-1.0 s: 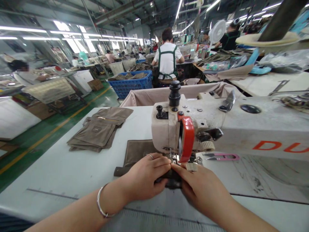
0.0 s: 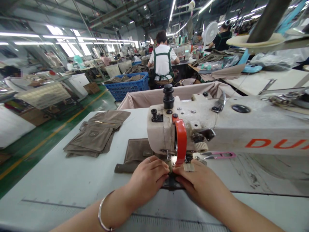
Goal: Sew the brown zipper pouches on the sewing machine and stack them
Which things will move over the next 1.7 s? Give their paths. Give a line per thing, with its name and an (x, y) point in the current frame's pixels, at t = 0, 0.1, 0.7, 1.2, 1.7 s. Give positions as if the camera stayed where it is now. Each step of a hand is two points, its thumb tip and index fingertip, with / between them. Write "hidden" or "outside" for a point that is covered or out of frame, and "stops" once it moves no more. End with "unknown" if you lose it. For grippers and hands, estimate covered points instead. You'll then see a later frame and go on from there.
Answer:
brown zipper pouch: (142, 157) (142, 156) (143, 150) stops
left hand: (170, 174)/(172, 173) (169, 174)/(172, 173) (168, 163)/(171, 164) stops
right hand: (180, 178)/(172, 174) (179, 177)/(173, 175) (179, 167)/(173, 167) (179, 166)/(173, 166) (177, 164)/(172, 165)

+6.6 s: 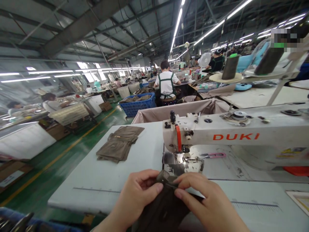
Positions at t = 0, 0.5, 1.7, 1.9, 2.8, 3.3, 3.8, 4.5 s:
brown zipper pouch: (162, 205) (165, 209) (156, 165) stops
left hand: (165, 185)/(167, 178) (165, 186)/(166, 183) (172, 163)/(177, 160) (174, 164)/(178, 161) (173, 166)/(180, 161) stops
right hand: (179, 191)/(179, 195) (181, 194)/(184, 199) (181, 171)/(174, 166) (182, 174)/(175, 169) (182, 172)/(176, 170) (181, 175)/(175, 170) stops

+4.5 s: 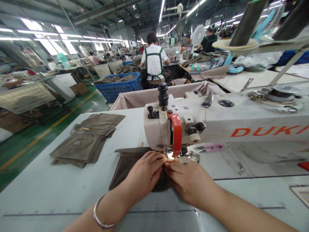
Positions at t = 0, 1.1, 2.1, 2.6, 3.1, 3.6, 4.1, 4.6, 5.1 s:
brown zipper pouch: (139, 169) (139, 168) (141, 160) (140, 159) (139, 159) (139, 159) (140, 160) stops
left hand: (162, 168)/(170, 161) (163, 180)/(173, 171) (158, 179)/(169, 167) (163, 167)/(167, 167) (164, 167)/(167, 167) (166, 167)/(168, 168) (166, 173)/(166, 173) (166, 179)/(172, 175) (168, 183)/(174, 180)
right hand: (172, 177)/(164, 171) (175, 191)/(171, 194) (210, 143)/(204, 136) (183, 169)/(175, 170) (180, 170)/(171, 168) (179, 170)/(170, 169) (184, 162)/(176, 163) (180, 184)/(177, 185) (179, 186)/(177, 188)

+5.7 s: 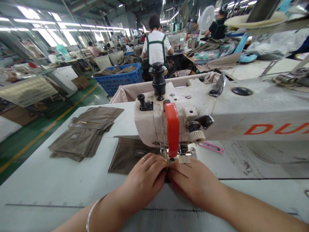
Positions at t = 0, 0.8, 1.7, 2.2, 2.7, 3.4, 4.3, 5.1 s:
brown zipper pouch: (137, 157) (138, 154) (138, 146) (137, 147) (135, 145) (136, 138) (136, 152) (146, 190)
left hand: (164, 170)/(169, 169) (166, 175)/(172, 168) (163, 165)/(169, 164) (164, 164)/(169, 165) (161, 163)/(167, 164) (160, 151)/(164, 152) (148, 160)/(156, 159) (156, 171)/(169, 170)
right hand: (172, 175)/(169, 177) (175, 181)/(167, 181) (177, 175)/(169, 172) (178, 176)/(170, 173) (175, 176)/(165, 166) (173, 170)/(166, 157) (172, 170)/(163, 161) (175, 177)/(165, 166)

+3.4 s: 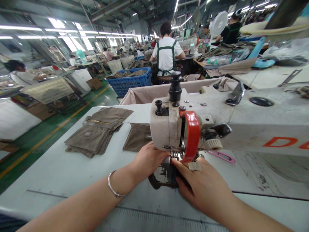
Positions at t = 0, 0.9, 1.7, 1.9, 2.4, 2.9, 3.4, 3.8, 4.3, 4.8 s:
brown zipper pouch: (144, 139) (144, 154) (152, 193) (152, 195) (154, 189) (154, 178) (156, 182) (158, 187) (156, 185) (155, 180)
left hand: (167, 154)/(171, 156) (155, 162)/(162, 162) (163, 174)/(176, 175) (165, 178)/(178, 173) (150, 169)/(148, 155) (142, 170)/(153, 179) (143, 186)/(147, 170) (125, 186)/(137, 190) (154, 219)/(180, 195) (151, 211)/(176, 190)
right hand: (181, 175)/(173, 162) (180, 175)/(170, 165) (182, 183)/(172, 170) (182, 184)/(174, 176) (182, 181)/(174, 176) (182, 175)/(172, 169) (178, 185)/(171, 180) (176, 188)/(173, 188) outside outside

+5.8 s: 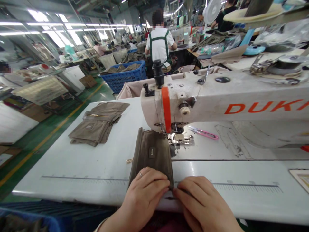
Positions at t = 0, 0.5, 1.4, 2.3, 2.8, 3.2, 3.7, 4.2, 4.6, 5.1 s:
brown zipper pouch: (152, 160) (152, 158) (150, 140) (146, 126) (142, 126) (140, 150) (144, 158) (144, 160) (143, 149) (142, 141)
left hand: (164, 187)/(172, 185) (167, 187)/(175, 189) (164, 161)/(170, 162) (162, 138)/(166, 138) (159, 148)/(159, 143) (160, 181)/(164, 164) (162, 174)/(168, 164) (165, 177)/(172, 168) (164, 165)/(170, 156) (165, 152)/(168, 144)
right hand: (184, 199)/(175, 195) (184, 200)/(174, 195) (177, 171)/(167, 166) (176, 150)/(168, 145) (175, 151)/(168, 147) (176, 158)/(167, 156) (177, 164)/(171, 165) (181, 160)/(170, 160) (179, 158)/(167, 154) (180, 152)/(171, 148)

